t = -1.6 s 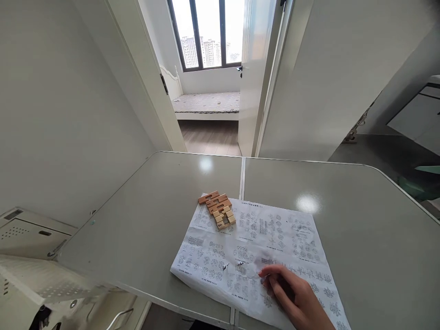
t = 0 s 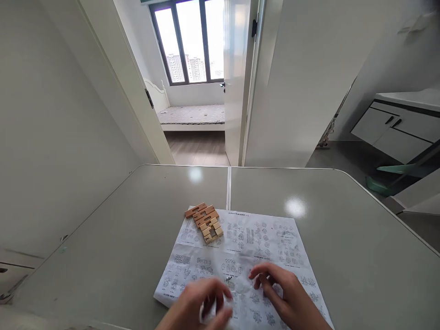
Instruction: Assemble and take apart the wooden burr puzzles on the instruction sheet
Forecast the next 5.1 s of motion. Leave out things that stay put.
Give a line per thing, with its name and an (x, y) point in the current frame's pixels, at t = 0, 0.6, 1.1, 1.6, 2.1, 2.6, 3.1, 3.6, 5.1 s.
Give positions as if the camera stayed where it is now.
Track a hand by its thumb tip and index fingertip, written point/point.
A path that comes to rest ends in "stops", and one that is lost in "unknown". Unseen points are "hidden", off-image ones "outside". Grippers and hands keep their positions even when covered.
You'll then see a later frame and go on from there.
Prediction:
flat wooden piece with side notch: (208, 219) (208, 219) (208, 219) (208, 219) (211, 214) (208, 211) (208, 210) (206, 207) (206, 206)
flat slotted wooden piece: (203, 214) (203, 214) (203, 214) (203, 214) (209, 208) (207, 205) stops
left hand: (203, 279)/(204, 275) (185, 220)/(184, 213) (190, 210)/(185, 202) (189, 215)/(187, 202) (190, 214)/(186, 203) (187, 209)/(188, 202) (188, 207)/(183, 205) (186, 204)/(184, 206) (190, 200)/(188, 202)
right hand: (240, 272)/(232, 275) (227, 239)/(218, 238) (230, 234)/(223, 236) stops

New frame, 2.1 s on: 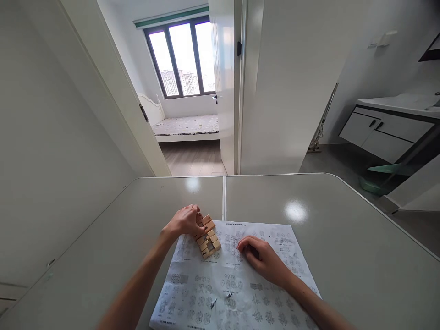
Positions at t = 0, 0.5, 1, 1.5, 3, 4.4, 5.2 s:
flat wooden piece with side notch: (208, 226) (205, 223) (205, 222) (203, 219) (203, 218) (212, 211) (251, 229)
flat slotted wooden piece: (206, 220) (204, 216) (203, 215) (203, 214) (203, 216) (211, 219) (240, 247)
flat slotted wooden piece: (199, 217) (198, 217) (198, 218) (198, 217) (199, 218) (209, 214) (244, 231)
left hand: (186, 227)/(182, 215) (184, 222)/(185, 214) (185, 220)/(180, 218) (183, 216)/(181, 219) (186, 212)/(185, 215) (196, 211)/(190, 216) (238, 226)/(235, 240)
right hand: (229, 247)/(222, 250) (229, 247)/(222, 250) (230, 247)/(222, 249) (230, 246)/(223, 249) (231, 247)/(223, 249) (230, 246)/(223, 249) (243, 221)/(234, 226)

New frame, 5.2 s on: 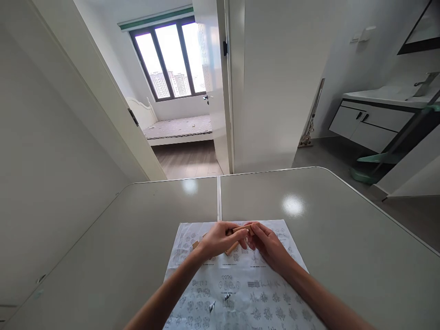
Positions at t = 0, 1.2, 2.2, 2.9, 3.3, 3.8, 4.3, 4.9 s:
chunky light wooden burr puzzle: (198, 245) (179, 234) stops
flat wooden piece with side notch: (243, 227) (251, 227) (248, 229) (242, 255) (242, 267) (248, 253) (245, 232) (242, 226)
flat slotted wooden piece: (232, 247) (233, 242) (233, 242) (233, 242) (233, 242) (234, 250) (233, 245) (227, 226)
flat slotted wooden piece: (237, 230) (195, 247) (217, 242) (223, 239) (226, 242) (241, 231) (251, 216) (251, 218)
left hand: (230, 226)/(228, 240) (186, 216)/(187, 216) (197, 218)/(198, 215) (199, 216)/(207, 209) (204, 219)/(213, 213) (209, 223)/(219, 226) (220, 240)/(217, 236) (210, 227)/(213, 230)
right hand: (235, 220)/(227, 226) (238, 216)/(238, 223) (236, 217)/(235, 225) (230, 231)/(224, 245) (229, 244)/(222, 257) (234, 227)/(228, 243) (238, 217)/(229, 226) (229, 225)/(226, 229)

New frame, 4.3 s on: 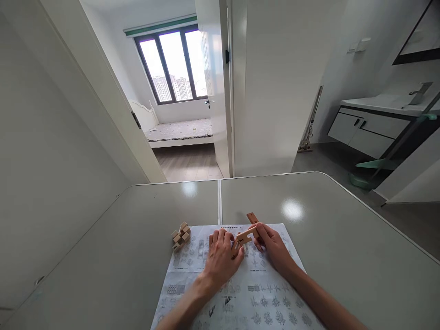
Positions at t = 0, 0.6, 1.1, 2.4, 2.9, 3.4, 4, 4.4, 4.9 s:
flat wooden piece with side notch: (246, 235) (243, 229) (243, 230) (243, 240) (242, 240) (241, 240) (238, 238) stops
flat slotted wooden piece: (234, 247) (228, 229) (229, 228) (231, 230) (232, 232) (233, 236) (226, 229) stops
flat slotted wooden piece: (252, 219) (252, 221) (250, 222) (241, 231) (240, 231) (241, 231) stops
left hand: (221, 243)/(218, 239) (211, 230)/(214, 233) (212, 231)/(215, 226) (212, 228)/(217, 220) (214, 231)/(220, 223) (212, 229)/(221, 223) (204, 223)/(211, 220) stops
right hand: (239, 220)/(230, 229) (231, 228)/(227, 232) (231, 228)/(226, 232) (223, 241)/(224, 251) stops

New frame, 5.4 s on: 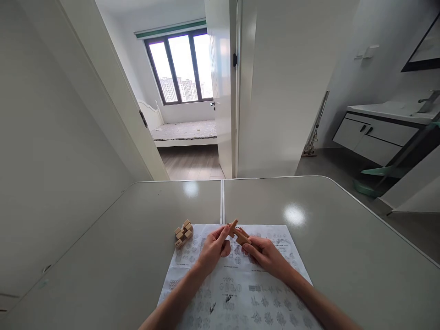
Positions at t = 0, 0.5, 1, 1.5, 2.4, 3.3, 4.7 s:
flat wooden piece with side notch: (240, 236) (234, 231) (236, 231) (234, 233) (238, 229) (246, 244) (247, 250)
flat slotted wooden piece: (232, 227) (245, 236) (244, 238) (243, 238) (247, 235) (245, 253) (237, 245)
flat slotted wooden piece: (243, 234) hidden hidden hidden (254, 243) (259, 256) (241, 249)
left hand: (211, 222)/(220, 222) (223, 231)/(231, 228) (218, 232)/(228, 226) (220, 233)/(225, 225) (220, 231)/(228, 226) (223, 237)/(227, 232) (220, 229)/(225, 243)
right hand: (226, 240)/(227, 251) (226, 239)/(227, 249) (228, 238)/(227, 249) (226, 240)/(228, 250) (234, 228)/(228, 242) (236, 232)/(238, 257) (237, 242)/(226, 248)

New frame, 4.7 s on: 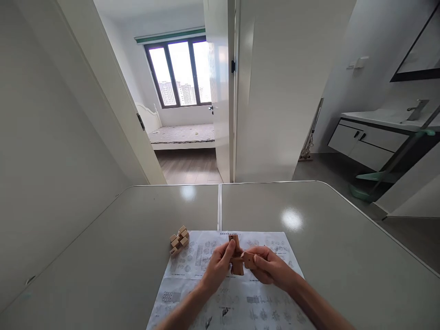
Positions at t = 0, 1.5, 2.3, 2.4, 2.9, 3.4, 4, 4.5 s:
flat wooden piece with side notch: (246, 260) (243, 254) (235, 263) (235, 263) (237, 261) (238, 259) (241, 252) (258, 224)
flat slotted wooden piece: (236, 255) (233, 252) (238, 259) (237, 259) (238, 253) (242, 258) (241, 252) (258, 224)
flat slotted wooden piece: (239, 259) (233, 256) (243, 263) (243, 263) (246, 257) (247, 257) (244, 252) (258, 224)
left hand: (218, 237)/(223, 253) (212, 234)/(217, 247) (213, 236)/(222, 247) (212, 235)/(224, 244) (229, 267)/(222, 232) (233, 261)/(225, 239) (224, 246)/(230, 240) (221, 241)/(226, 233)
right hand: (235, 251)/(224, 257) (230, 244)/(224, 246) (225, 250)/(223, 253) (225, 251)/(223, 254) (227, 246)/(223, 251) (227, 246)/(223, 249) (232, 243)/(226, 241) (245, 224)/(246, 227)

